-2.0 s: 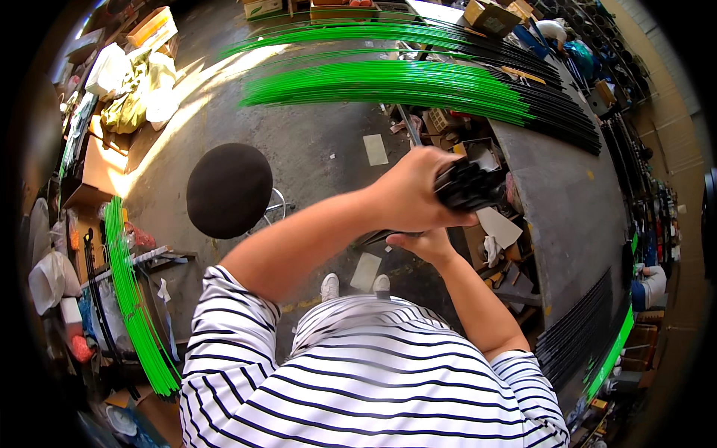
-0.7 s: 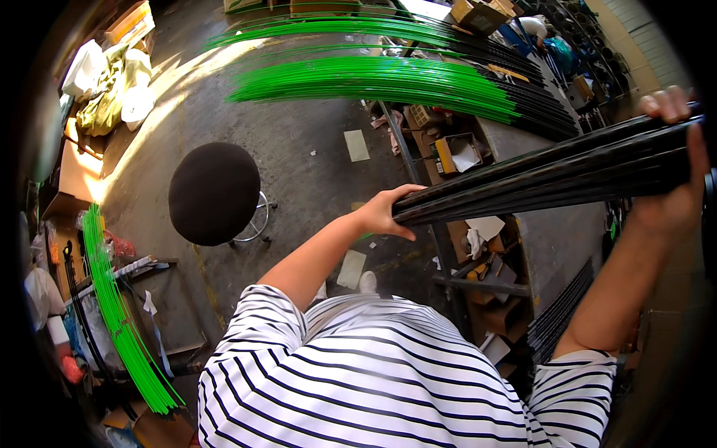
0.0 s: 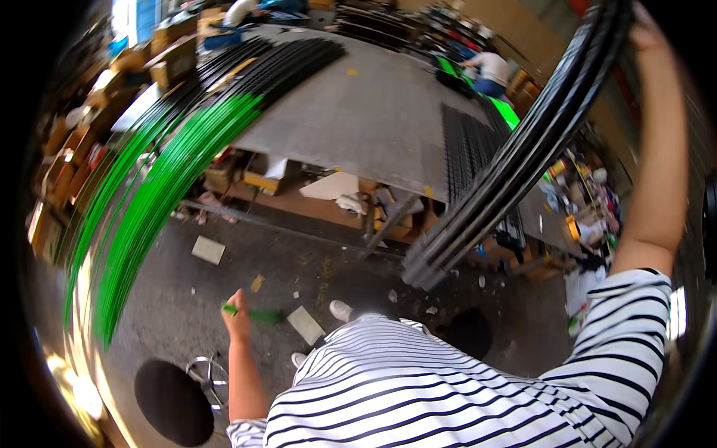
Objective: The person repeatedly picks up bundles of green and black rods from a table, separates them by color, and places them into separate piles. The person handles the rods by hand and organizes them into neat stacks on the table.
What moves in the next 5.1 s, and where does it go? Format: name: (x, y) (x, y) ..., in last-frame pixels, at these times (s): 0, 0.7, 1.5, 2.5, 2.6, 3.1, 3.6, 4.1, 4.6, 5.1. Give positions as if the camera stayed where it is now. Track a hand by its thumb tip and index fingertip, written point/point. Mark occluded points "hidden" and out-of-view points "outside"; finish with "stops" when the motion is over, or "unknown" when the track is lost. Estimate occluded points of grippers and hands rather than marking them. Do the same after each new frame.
bundle of black rods: (439, 183) (485, 182) (473, 177) hidden hidden hidden hidden hidden hidden hidden
bundle of green rods: (252, 314) (273, 305) (286, 299) outside outside outside outside outside hidden hidden
left hand: (239, 291)/(243, 308) (227, 296)/(235, 306) (242, 299)/(252, 308) outside outside outside outside outside outside (258, 437)/(242, 433)

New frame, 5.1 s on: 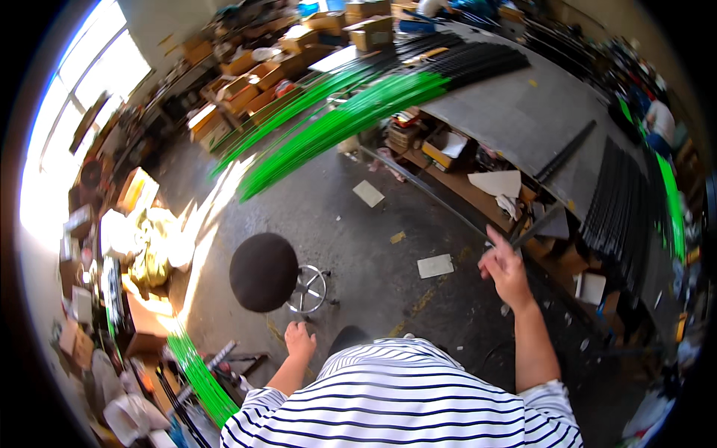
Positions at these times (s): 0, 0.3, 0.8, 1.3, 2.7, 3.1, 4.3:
pair of black rods: (566, 151) (566, 151) (566, 151) (564, 144) (608, 194) hidden hidden
left hand: (313, 340)/(303, 328) (309, 333)/(300, 324) (353, 247)/(347, 247) unknown
right hand: (485, 262)/(478, 253) (538, 241)/(527, 227) (553, 132)/(558, 122) (534, 170)/(541, 166) (588, 210)/(597, 206) (567, 193)/(574, 180) (527, 178)/(530, 167)

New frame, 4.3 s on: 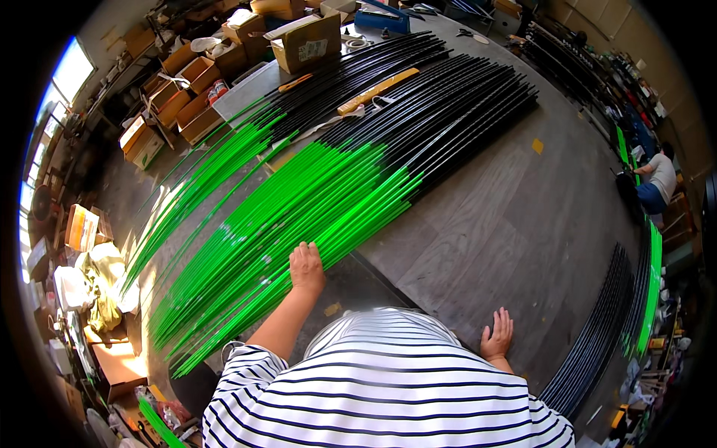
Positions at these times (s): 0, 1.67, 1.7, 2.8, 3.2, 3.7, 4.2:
batch of green and black rods: (375, 202) (401, 237) (402, 238) (401, 237) (404, 242) (404, 244) (407, 247)
left hand: (315, 267)/(310, 244) (360, 333)/(351, 299) (361, 333)/(352, 300) (365, 312)/(344, 281) (381, 317)/(363, 286) (380, 315)/(363, 284) (385, 306)/(364, 274)
right hand: (488, 328)/(496, 313) (414, 302)/(415, 268) (414, 305)/(415, 271) (411, 308)/(412, 274) (406, 297)/(410, 262) (399, 301)/(399, 267) (405, 310)/(406, 276)

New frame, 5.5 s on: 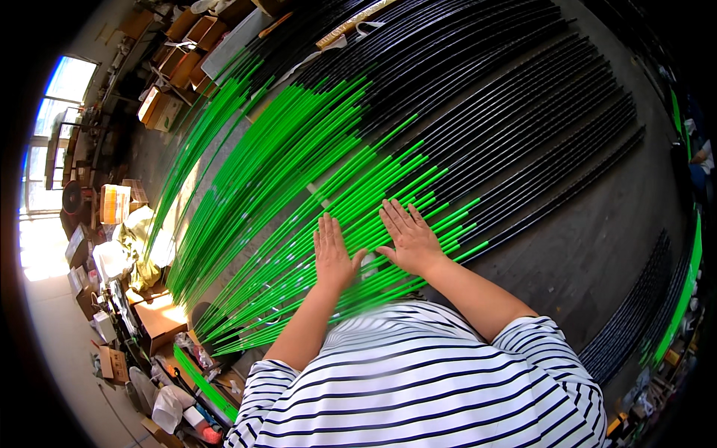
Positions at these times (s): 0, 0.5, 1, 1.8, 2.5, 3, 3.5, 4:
batch of green and black rods: (398, 190) (400, 200) (395, 198) (395, 196) (396, 194) (394, 197) (402, 197) (395, 205)
single green and black rod: hidden hidden (373, 162) (371, 159) (359, 167) (244, 103) (261, 90) (244, 108)
left hand: (365, 251)/(333, 219) (347, 212)/(312, 187) (335, 217)/(327, 206) (338, 214)/(332, 208) (344, 210)/(330, 212) (232, 134)/(220, 147) (249, 120)/(243, 111) (314, 256)/(285, 236)

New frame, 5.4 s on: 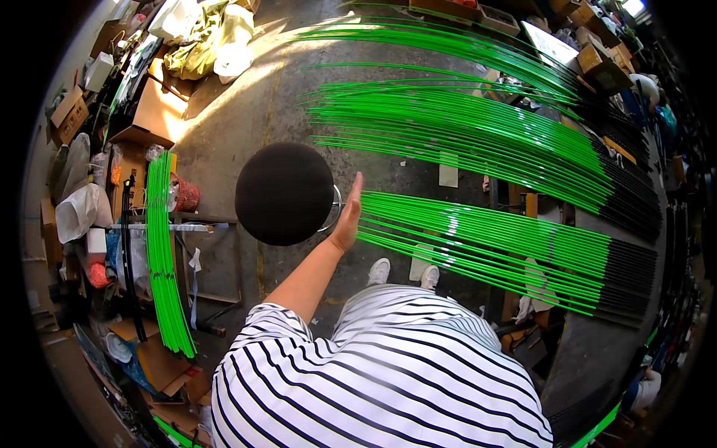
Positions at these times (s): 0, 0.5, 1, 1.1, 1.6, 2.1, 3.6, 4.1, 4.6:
batch of green and black rods: (549, 246) (572, 243) (576, 237) (573, 232) (570, 234) (569, 231) (567, 237) (572, 225) (572, 225)
bundle of green and black rods: hidden hidden hidden hidden (588, 287) (583, 283) (584, 288) (579, 292) (570, 314)
left hand: (354, 200)/(359, 175) (357, 206)/(360, 180) (347, 191)/(348, 171) (343, 183)/(328, 161) (536, 266)/(540, 235) (576, 250)/(582, 224) (569, 269)/(577, 238) (539, 294)/(558, 272) (512, 308)/(516, 303)
right hand: (497, 360)/(504, 357) (496, 346)/(502, 343) (524, 332)/(532, 327) (542, 322)/(552, 318) (559, 300)/(574, 283) (568, 270)/(580, 252) (567, 276)/(579, 259) (562, 293)/(576, 276) (582, 324)/(594, 304)

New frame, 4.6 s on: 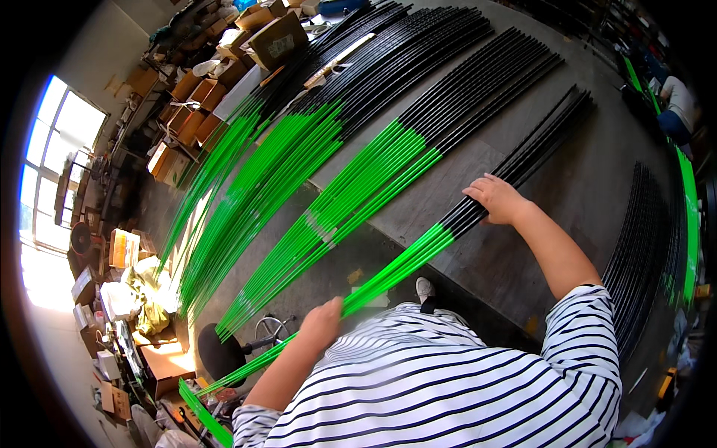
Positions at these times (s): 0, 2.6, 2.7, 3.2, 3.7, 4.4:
bundle of green and black rods: (431, 243) (371, 319) (282, 368) (303, 363) (340, 328) (264, 370)
left hand: (337, 317)/(338, 309) (330, 360)/(323, 352) (323, 353)/(316, 346) (344, 349)/(338, 341) (342, 343)/(336, 339) (279, 385)/(270, 378)

